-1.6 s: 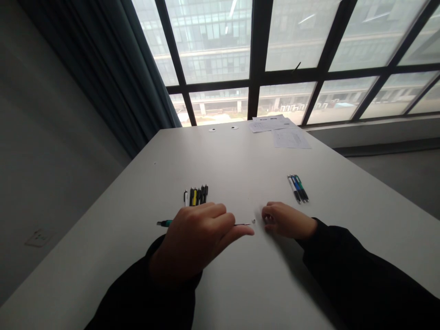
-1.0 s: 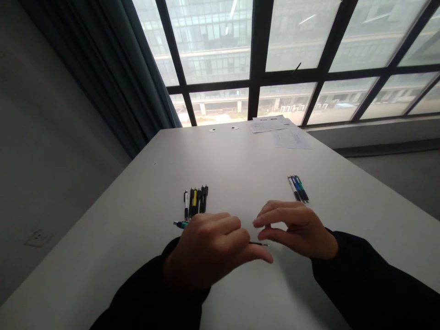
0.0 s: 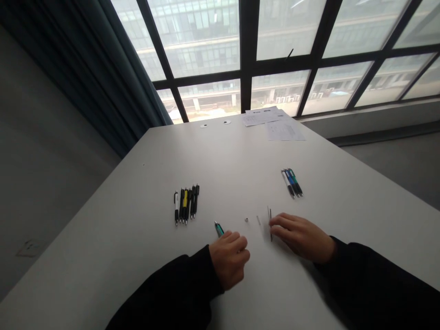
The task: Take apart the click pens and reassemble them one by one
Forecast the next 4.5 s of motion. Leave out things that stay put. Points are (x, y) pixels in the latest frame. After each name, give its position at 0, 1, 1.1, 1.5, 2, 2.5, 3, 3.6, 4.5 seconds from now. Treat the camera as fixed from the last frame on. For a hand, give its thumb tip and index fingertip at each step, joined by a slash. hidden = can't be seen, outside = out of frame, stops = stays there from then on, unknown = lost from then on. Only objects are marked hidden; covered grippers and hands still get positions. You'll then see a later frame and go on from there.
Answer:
green click pen barrel: (221, 231) (232, 242) (232, 242) (233, 237) (233, 237) (230, 232) (233, 247) (229, 243) (229, 241)
thin ink refill: (271, 225) (273, 229) (273, 229) (273, 229) (272, 229) (279, 216) (245, 209) hidden hidden
left hand: (238, 261)/(238, 263) (227, 231)/(228, 218) (228, 232)/(230, 219) (228, 225)/(229, 213) (224, 230)/(238, 232) (230, 240)/(233, 235) (230, 263)/(234, 250) (226, 255)/(232, 245) (225, 255)/(232, 245)
right hand: (279, 232)/(271, 235) (280, 219)/(279, 221) (280, 220)/(278, 222) (279, 222)/(276, 223) (277, 233)/(270, 234) (281, 217)/(281, 219) (248, 207)/(253, 209) (233, 228)/(234, 225) (255, 225)/(253, 217)

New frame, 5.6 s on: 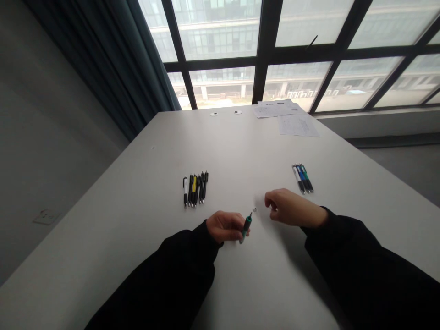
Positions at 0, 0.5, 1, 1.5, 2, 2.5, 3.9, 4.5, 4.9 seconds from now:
right hand: (275, 211)/(268, 210) (261, 214)/(253, 208) (259, 219)/(254, 215) (260, 212)/(264, 217) (262, 206)/(267, 212) (257, 200)/(264, 208) (267, 197)/(263, 198) (262, 202)/(255, 195) (260, 205)/(253, 199)

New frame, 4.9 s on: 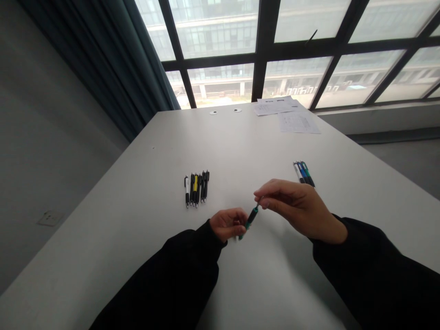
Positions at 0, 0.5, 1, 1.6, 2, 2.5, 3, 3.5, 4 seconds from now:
green click pen barrel: (249, 222) (248, 221) (249, 222) (248, 222) (249, 224) (249, 226) (249, 226) (249, 226) (244, 213)
silver pen tip cone: (257, 209) (257, 209) (265, 196) (265, 197) (264, 201) hidden hidden hidden hidden
left hand: (247, 231)/(246, 227) (246, 230)/(246, 227) (246, 230)/(246, 226) (246, 230)/(246, 226) (247, 230)/(247, 226) (247, 233)/(248, 229) (248, 233)/(248, 229) (248, 232)/(247, 228) (244, 219)/(242, 214)
right hand: (263, 203)/(256, 197) (259, 205)/(250, 193) (264, 203)/(259, 194) (270, 201)/(264, 192) (267, 205)/(260, 199) (261, 210)/(265, 212) (263, 211)/(271, 214) (260, 212)/(276, 219) (260, 213)/(282, 221)

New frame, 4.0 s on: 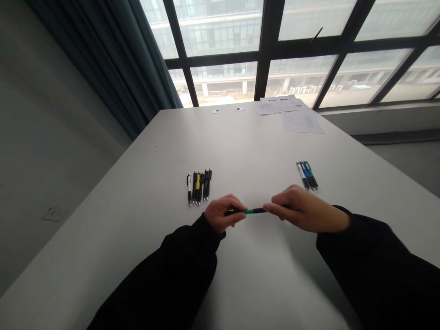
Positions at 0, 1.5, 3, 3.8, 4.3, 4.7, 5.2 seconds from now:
green click pen barrel: (247, 212) (239, 233) (259, 192) (302, 173) stops
left hand: (247, 218)/(245, 212) (248, 238)/(238, 185) (239, 201)/(223, 183) (243, 207)/(241, 202) (242, 208)/(241, 203) stops
right hand: (264, 212)/(286, 221) (242, 283)/(245, 291) (264, 209)/(269, 215) (300, 187)/(306, 195) stops

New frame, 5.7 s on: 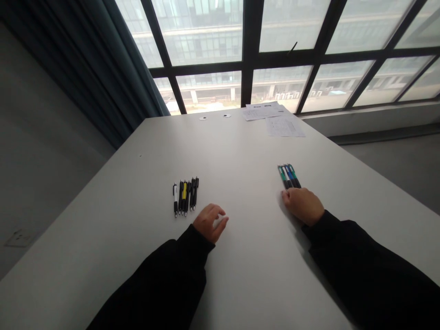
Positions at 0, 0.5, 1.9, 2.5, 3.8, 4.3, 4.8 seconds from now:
black click pen: (196, 192) (199, 188) (245, 180) (235, 178) (248, 191) (244, 196) (219, 192)
silver pen tip cone: hidden hidden (212, 188) (160, 189) (184, 204) (182, 210) hidden
left hand: (223, 215)/(223, 216) (201, 204)/(198, 203) (218, 193)/(210, 185) (169, 186)/(142, 180) (176, 196)/(189, 219) (174, 200)/(180, 239) unknown
right hand: (283, 192)/(290, 201) (269, 199)/(279, 207) (272, 185)/(274, 171) (301, 172)/(318, 158) unknown

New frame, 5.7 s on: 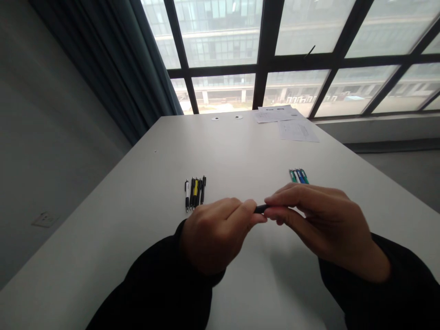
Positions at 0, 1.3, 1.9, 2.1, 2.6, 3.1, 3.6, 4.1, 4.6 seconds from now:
black click pen: (259, 209) (262, 209) (259, 208) (256, 209) (249, 204) (253, 209) (257, 212) (257, 215) (250, 209)
silver pen tip cone: hidden (268, 209) (265, 207) (268, 205) (267, 212) (266, 218) stops
small pen spring: hidden hidden hidden hidden hidden (261, 204) (264, 211) (281, 212) hidden
left hand: (264, 216)/(256, 211) (266, 215)/(262, 206) (260, 212)/(259, 210) (253, 212)/(258, 208) (248, 204)/(252, 207) (258, 208)/(256, 210) (263, 215)/(250, 220) (265, 217)/(248, 222) (260, 212)/(244, 217)
right hand: (271, 214)/(270, 208) (280, 214)/(271, 219) (275, 211)/(265, 214) (277, 212)/(269, 211) (269, 221)/(266, 224) (269, 210)/(265, 199) (273, 218)/(271, 216) (284, 216)/(296, 220) (274, 226)/(271, 221)

